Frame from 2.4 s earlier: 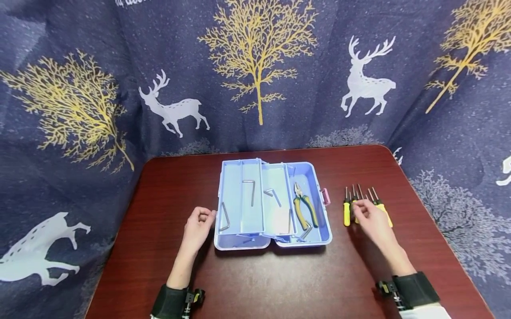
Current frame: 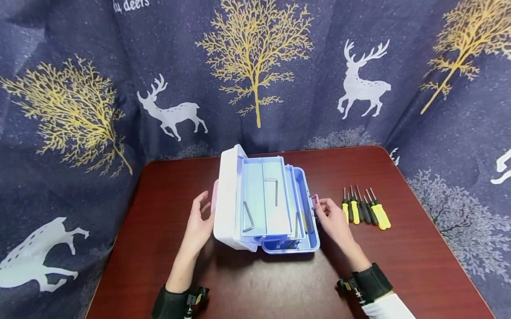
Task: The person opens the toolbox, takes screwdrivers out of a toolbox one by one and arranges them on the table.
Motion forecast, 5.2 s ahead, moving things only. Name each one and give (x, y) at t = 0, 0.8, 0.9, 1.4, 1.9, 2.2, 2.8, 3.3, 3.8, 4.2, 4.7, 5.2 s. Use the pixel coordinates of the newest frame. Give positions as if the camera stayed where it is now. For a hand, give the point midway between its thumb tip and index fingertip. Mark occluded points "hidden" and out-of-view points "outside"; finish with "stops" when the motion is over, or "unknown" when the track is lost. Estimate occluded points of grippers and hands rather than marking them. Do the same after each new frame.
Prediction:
blue and white toolbox with pink handle: (268, 206) (270, 206) (271, 206) (276, 207) (278, 208) (279, 210) (280, 211) (273, 212) stops
left hand: (212, 200) (228, 200) (229, 198) (260, 206) (272, 208) (276, 208) (278, 209) (271, 209) stops
right hand: (316, 206) (309, 208) (309, 208) (308, 209) (307, 207) (307, 208) (307, 206) (298, 205) stops

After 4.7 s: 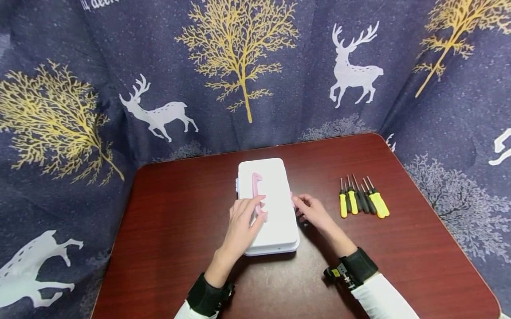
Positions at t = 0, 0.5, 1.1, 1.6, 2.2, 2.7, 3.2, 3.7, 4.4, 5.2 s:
blue and white toolbox with pink handle: (267, 207) (267, 208) (266, 209) (267, 209) (266, 211) (264, 209) (265, 209) (259, 199) (262, 192) (259, 183)
left hand: (264, 206) (264, 205) (260, 207) (271, 215) (269, 222) (259, 226) (252, 222) (217, 202) (221, 185) (220, 185)
right hand: (293, 200) (292, 201) (291, 204) (291, 204) (292, 191) (279, 164) (284, 165) (296, 177) (301, 193) (297, 184)

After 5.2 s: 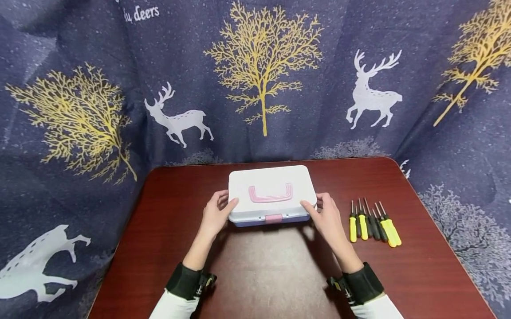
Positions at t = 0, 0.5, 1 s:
blue and white toolbox with pink handle: (271, 196) (270, 179) hidden
left hand: (232, 195) (233, 176) unknown
right hand: (309, 200) (305, 184) unknown

